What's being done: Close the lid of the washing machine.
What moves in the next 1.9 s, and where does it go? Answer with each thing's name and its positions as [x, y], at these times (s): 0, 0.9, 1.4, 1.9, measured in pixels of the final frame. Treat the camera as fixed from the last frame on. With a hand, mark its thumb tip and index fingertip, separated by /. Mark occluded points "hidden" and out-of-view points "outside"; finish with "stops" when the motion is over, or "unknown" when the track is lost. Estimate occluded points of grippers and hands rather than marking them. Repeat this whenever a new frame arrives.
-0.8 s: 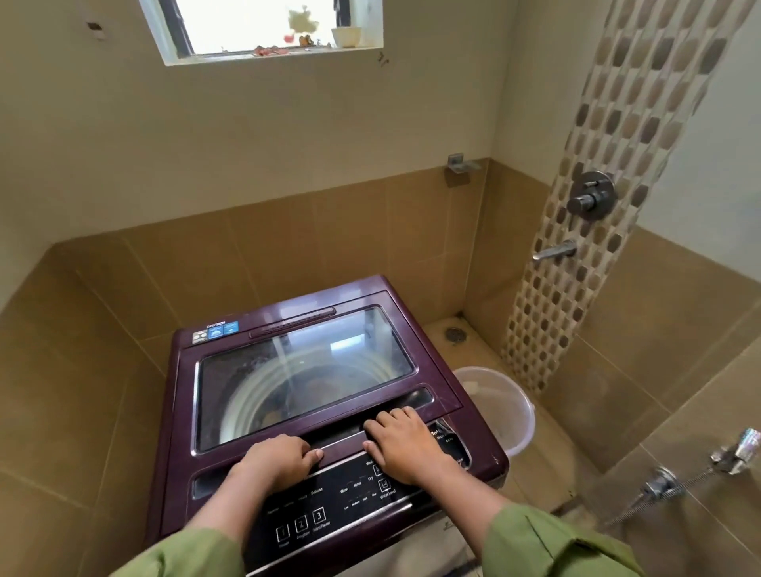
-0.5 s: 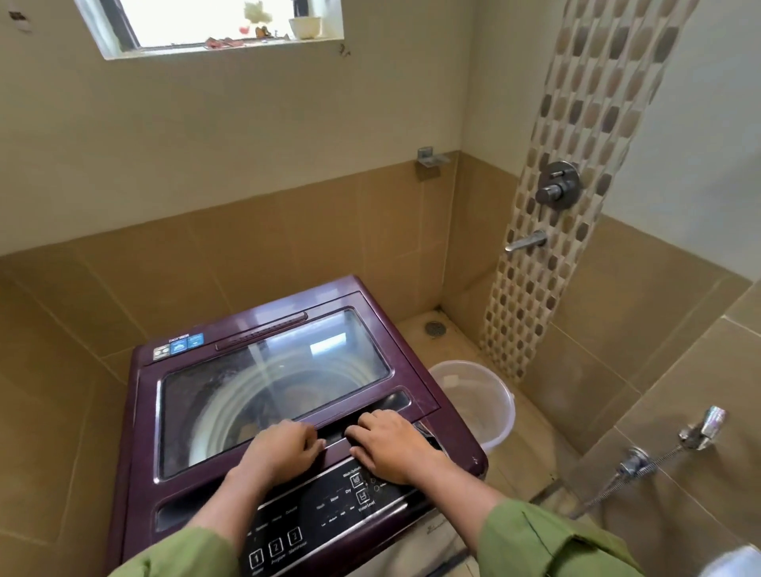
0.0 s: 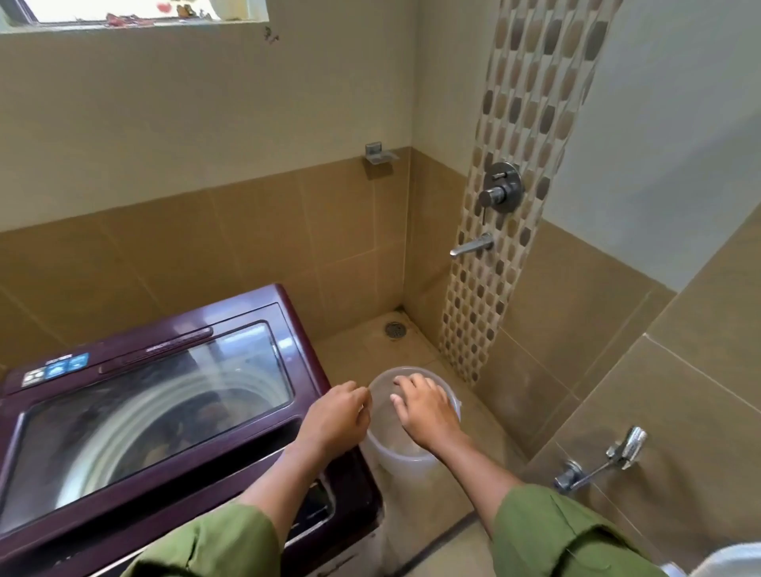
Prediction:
translucent white plastic bucket: [402, 419] [402, 419] [410, 412] [428, 377]
left hand: [366, 402]/[364, 408] [401, 413]/[401, 409] [397, 447]/[383, 448] [423, 421]/[407, 416]
right hand: [394, 392]/[395, 378] [426, 404]/[423, 381] [413, 468]/[414, 458] [437, 424]/[442, 412]

